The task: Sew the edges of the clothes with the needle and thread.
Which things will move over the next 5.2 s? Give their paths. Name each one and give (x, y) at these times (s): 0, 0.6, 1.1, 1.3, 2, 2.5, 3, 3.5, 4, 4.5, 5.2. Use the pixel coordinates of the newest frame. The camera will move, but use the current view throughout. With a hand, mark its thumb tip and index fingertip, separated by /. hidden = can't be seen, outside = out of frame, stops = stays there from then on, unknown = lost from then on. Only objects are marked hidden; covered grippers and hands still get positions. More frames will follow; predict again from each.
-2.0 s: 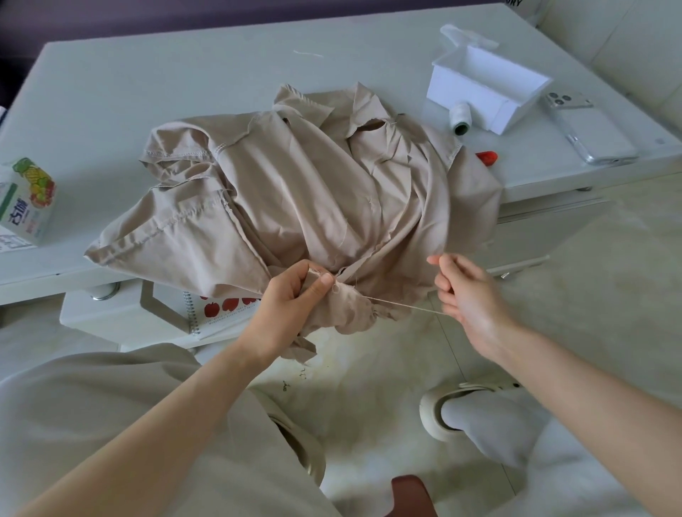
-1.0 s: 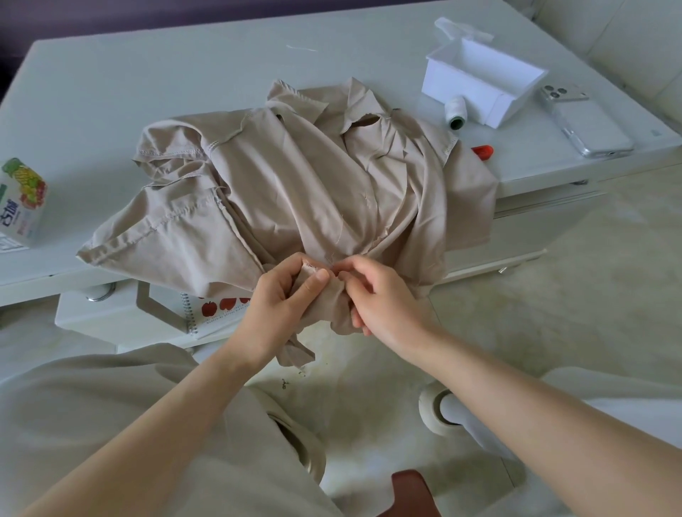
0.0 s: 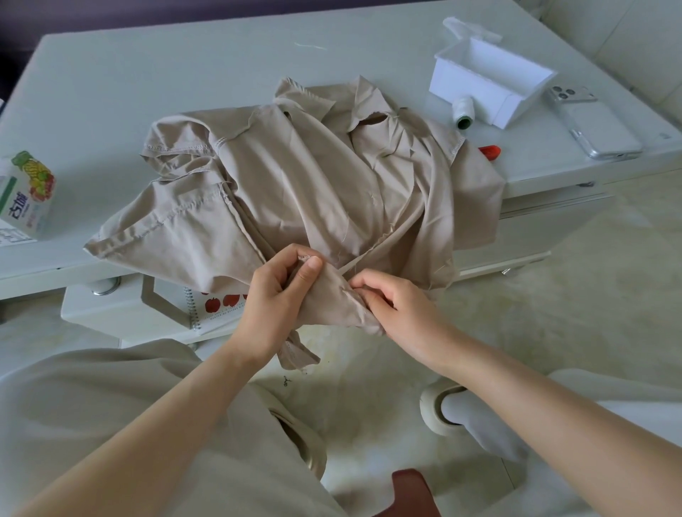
sewing needle with white thread: (352, 287) (350, 287) (347, 284) (344, 280) (341, 272) (341, 277) (319, 270) (338, 265) (431, 295) (373, 270) (346, 264)
left hand: (320, 257)/(330, 270) (319, 256)/(329, 268) (319, 257)/(330, 271) (326, 258)/(333, 272) (328, 268)/(333, 255) (328, 271)/(325, 253) (333, 274)/(328, 266) (325, 282)/(329, 269) (320, 276)/(320, 262) (335, 284)/(334, 264) (330, 272)/(331, 289)
right hand: (356, 284)/(346, 302) (356, 284)/(347, 305) (356, 283)/(344, 304) (352, 280)/(341, 300) (338, 273)/(335, 295) (347, 289)/(340, 290) (325, 276)/(317, 267) (343, 259)/(331, 274) (438, 298)/(426, 311) (380, 275)/(366, 284) (359, 267)/(341, 275)

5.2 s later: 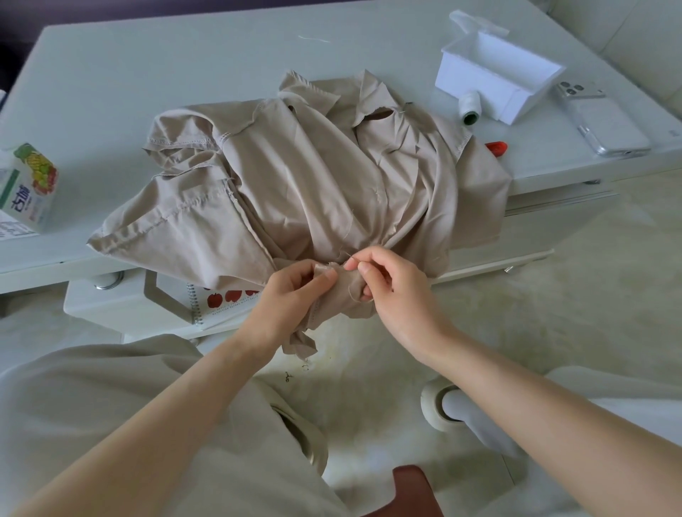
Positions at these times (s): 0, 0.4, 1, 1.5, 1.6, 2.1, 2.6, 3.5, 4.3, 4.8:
sewing needle with white thread: (351, 260) (353, 276) (347, 283) (347, 281) (344, 279) (335, 257) (332, 263) (326, 258) (324, 254) (341, 253)
left hand: (334, 268)/(335, 285) (326, 262)/(330, 269) (325, 261)/(330, 267) (330, 263)/(334, 268) (332, 265)/(335, 271) (333, 270)/(340, 269) (325, 260)/(336, 263) (318, 259)/(329, 262) (330, 258)/(340, 261) (341, 285)/(348, 288)
right hand: (364, 264)/(345, 271) (363, 278)/(363, 286) (357, 287)/(361, 300) (359, 286)/(365, 299) (356, 283)/(362, 297) (344, 267)/(341, 273) (342, 289)/(341, 290) (394, 299)/(379, 274) (327, 269)/(333, 281) (334, 259)/(328, 266)

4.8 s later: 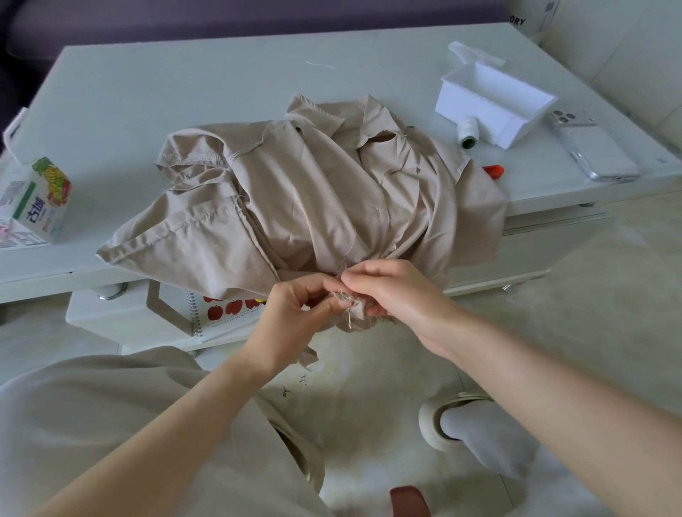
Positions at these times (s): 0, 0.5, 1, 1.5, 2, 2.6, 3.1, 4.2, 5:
sewing needle with white thread: (344, 269) (345, 275) (440, 272) (436, 317) (352, 293) (352, 315) (353, 317) (349, 312) (358, 310)
left hand: (343, 300)/(350, 303) (346, 294)/(348, 302) (340, 287)/(350, 309) (340, 289)/(343, 314) (338, 279)/(344, 298) (331, 276)/(334, 293) (332, 275)/(334, 293) (339, 280)/(341, 296) (353, 299)/(351, 316)
right hand: (337, 274)/(331, 281) (348, 274)/(339, 275) (438, 273)/(428, 271) (441, 322)/(430, 331) (360, 295)/(344, 299) (352, 316)/(341, 320) (351, 318)/(345, 328) (348, 314)/(342, 325) (350, 305)/(345, 311)

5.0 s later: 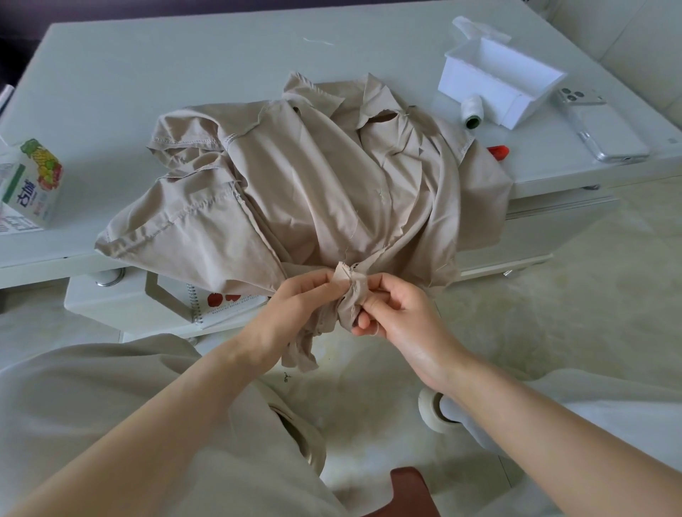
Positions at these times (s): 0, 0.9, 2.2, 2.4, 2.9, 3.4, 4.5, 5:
sewing needle with white thread: (359, 294) (359, 268) (402, 295) (403, 302) (358, 275) (347, 286) (330, 273) (342, 255)
left hand: (353, 283)/(351, 301) (338, 281)/(343, 293) (318, 258)/(321, 282) (318, 258)/(326, 282) (319, 264)/(329, 278) (322, 264)/(328, 274) (320, 266)/(329, 272) (337, 270)/(342, 281)
right hand: (351, 290)/(345, 295) (364, 277)/(360, 263) (407, 302)/(396, 311) (411, 309)/(401, 319) (365, 276)/(362, 285) (354, 292)/(358, 304) (335, 293)/(322, 277) (339, 279)/(345, 301)

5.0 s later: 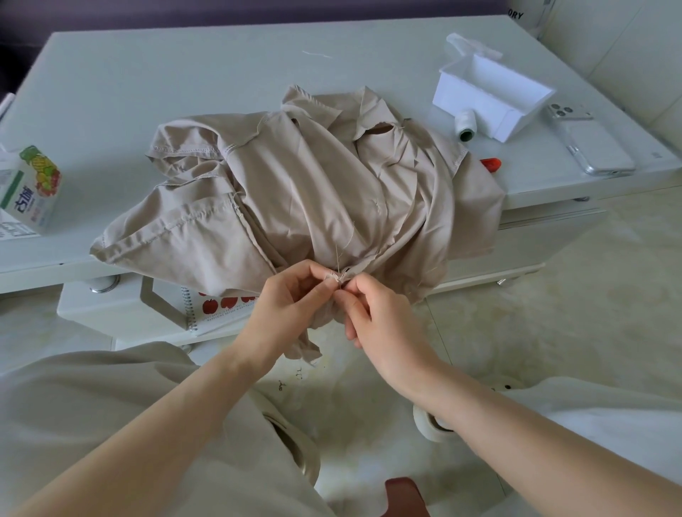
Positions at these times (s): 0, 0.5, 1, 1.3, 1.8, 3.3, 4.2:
sewing needle with white thread: (338, 263) (322, 261) (328, 256) (340, 262) (392, 262) (357, 265) (348, 297)
left hand: (334, 278)/(338, 289) (313, 267)/(319, 276) (323, 273)/(328, 285) (336, 282)/(341, 294) (331, 280)/(333, 292) (335, 279)/(336, 290) (319, 269)/(323, 283)
right hand: (335, 287)/(341, 309) (329, 315)/(333, 323) (361, 309)/(350, 299) (338, 268)/(328, 278) (396, 258)/(388, 259) (370, 277)/(354, 274) (354, 299)/(338, 307)

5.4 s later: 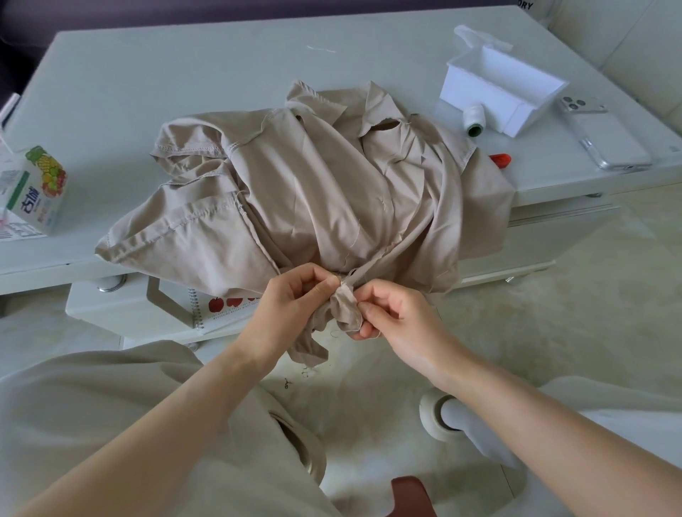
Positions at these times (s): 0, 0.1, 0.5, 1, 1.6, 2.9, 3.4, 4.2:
sewing needle with white thread: (355, 300) (354, 300) (353, 291) (351, 285) (348, 270) (378, 299) (406, 292) (351, 289)
left hand: (335, 278)/(340, 294) (338, 280)/(342, 296) (332, 276)/(343, 293) (335, 274)/(335, 294) (338, 281)/(336, 297) (317, 275)/(321, 289) (332, 285)/(331, 294) (327, 272)/(332, 285)
right hand: (356, 304)/(344, 312) (354, 302)/(342, 311) (351, 294)/(347, 294) (349, 291)/(342, 297) (358, 272)/(354, 259) (385, 308)/(373, 315) (423, 299)/(399, 299) (359, 293)/(357, 301)

